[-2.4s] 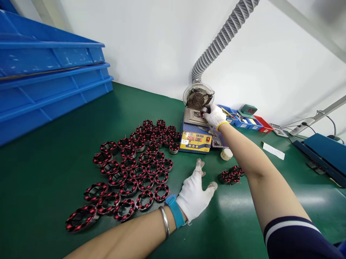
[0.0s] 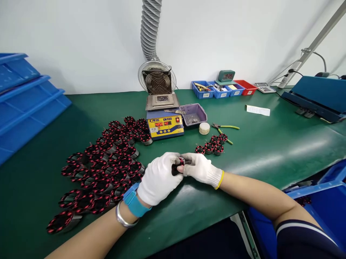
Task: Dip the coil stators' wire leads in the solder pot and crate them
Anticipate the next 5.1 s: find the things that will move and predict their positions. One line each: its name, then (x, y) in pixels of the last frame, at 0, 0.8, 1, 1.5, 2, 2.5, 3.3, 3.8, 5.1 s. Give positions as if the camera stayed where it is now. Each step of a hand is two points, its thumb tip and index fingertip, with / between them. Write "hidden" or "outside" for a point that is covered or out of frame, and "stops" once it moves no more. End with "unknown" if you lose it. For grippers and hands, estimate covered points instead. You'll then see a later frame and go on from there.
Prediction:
red and black coil stator: (178, 165) (184, 158) (186, 154) (185, 154) (187, 153) (171, 90) (165, 85) (165, 99) (170, 87)
left hand: (177, 167)/(178, 158) (180, 166)/(178, 170) (169, 165)/(172, 171) (165, 170)/(168, 176) unknown
right hand: (175, 170)/(175, 160) (184, 163)/(182, 150) (184, 160)/(183, 151) (183, 160)/(182, 153) (185, 159)/(184, 150) (168, 93)/(171, 89) (164, 92)/(164, 83) (158, 101)/(161, 97) (164, 90)/(167, 84)

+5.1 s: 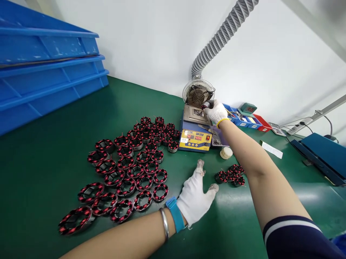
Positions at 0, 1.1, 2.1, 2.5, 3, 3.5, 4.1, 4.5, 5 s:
red and black coil stator: (161, 192) (161, 192) (161, 192) (180, 186) (199, 180) (194, 187) (203, 184) (211, 182) (212, 182)
left hand: (214, 185)/(201, 161) (214, 187)/(204, 162) (220, 205)/(220, 182) (177, 206)/(172, 199) (203, 189)/(204, 179) (206, 191)/(203, 180) (203, 193)/(203, 181) (206, 189)/(204, 196) (210, 204)/(206, 212)
right hand: (205, 109)/(208, 104) (207, 107)/(209, 102) (225, 180)/(221, 170) (199, 207)/(193, 196) (213, 184)/(205, 175) (207, 191)/(203, 178) (211, 195)/(212, 176) (216, 191)/(216, 175) (218, 192)/(218, 176)

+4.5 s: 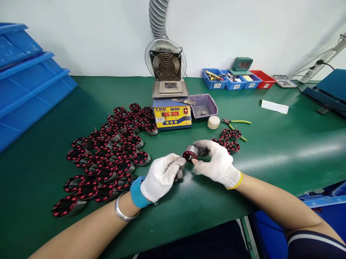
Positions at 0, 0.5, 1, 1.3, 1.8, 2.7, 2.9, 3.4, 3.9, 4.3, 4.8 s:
red and black coil stator: (190, 153) (191, 153) (192, 153) (196, 132) (171, 62) (164, 61) (162, 68) (158, 129) (165, 107) (168, 66) (167, 64)
left hand: (179, 160)/(180, 167) (182, 174)/(179, 181) (180, 171)/(181, 174) (175, 158)/(179, 159) (192, 165)/(193, 161) (193, 162)/(194, 156) (186, 153)/(185, 144) (175, 148)/(164, 134) (183, 151)/(164, 131) (184, 152)/(170, 132) (185, 152)/(172, 134)
right hand: (193, 160)/(193, 145) (193, 161)/(194, 146) (193, 159)/(195, 144) (195, 136)/(198, 124) (172, 70)/(177, 62) (167, 74)/(166, 61) (161, 71)/(165, 65) (157, 131)/(158, 123) (165, 109)/(165, 101) (172, 77)/(169, 68) (172, 74)/(169, 65)

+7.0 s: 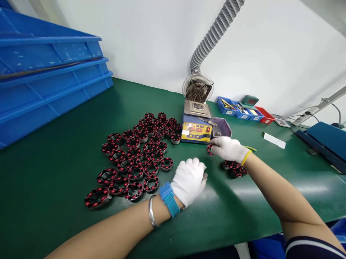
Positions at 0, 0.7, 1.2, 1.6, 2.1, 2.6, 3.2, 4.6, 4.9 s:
red and black coil stator: (211, 149) (225, 159) stops
red and black coil stator: (167, 164) (195, 170) (204, 171) (207, 166) (214, 162) (219, 127) (207, 93) hidden (203, 124)
left hand: (205, 173)/(200, 168) (196, 172)/(196, 168) (204, 175)/(207, 157) (203, 172)/(203, 174) (193, 156)/(196, 163) (215, 175)/(213, 176) (218, 181)/(214, 176) (204, 163)/(188, 146) (209, 167)/(192, 145)
right hand: (212, 147)/(208, 145) (204, 177)/(206, 159) (207, 176)/(203, 162) (210, 171)/(210, 156) (216, 168)/(216, 155) (220, 128)/(219, 123) (205, 98)/(209, 95) unknown

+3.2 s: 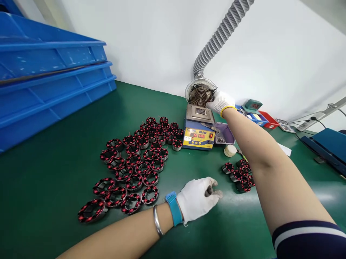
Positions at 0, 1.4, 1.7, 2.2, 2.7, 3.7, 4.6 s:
red and black coil stator: (211, 99) hidden (206, 131) (210, 104) (207, 107) (221, 132) (232, 182)
left hand: (221, 193)/(217, 187) (207, 173)/(190, 154) (212, 178)/(194, 153) (213, 181)/(200, 156) (213, 181)/(202, 156) (213, 181)/(203, 157) (214, 186)/(204, 161)

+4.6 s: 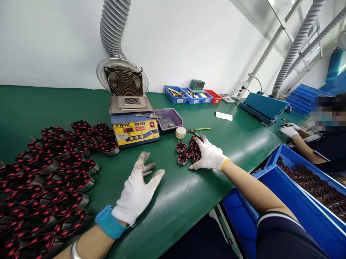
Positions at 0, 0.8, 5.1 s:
bunch of red and black coil stators: (196, 149) (195, 143) (240, 203)
right hand: (191, 171)/(195, 139) (187, 156)/(193, 139) (234, 208)/(234, 202)

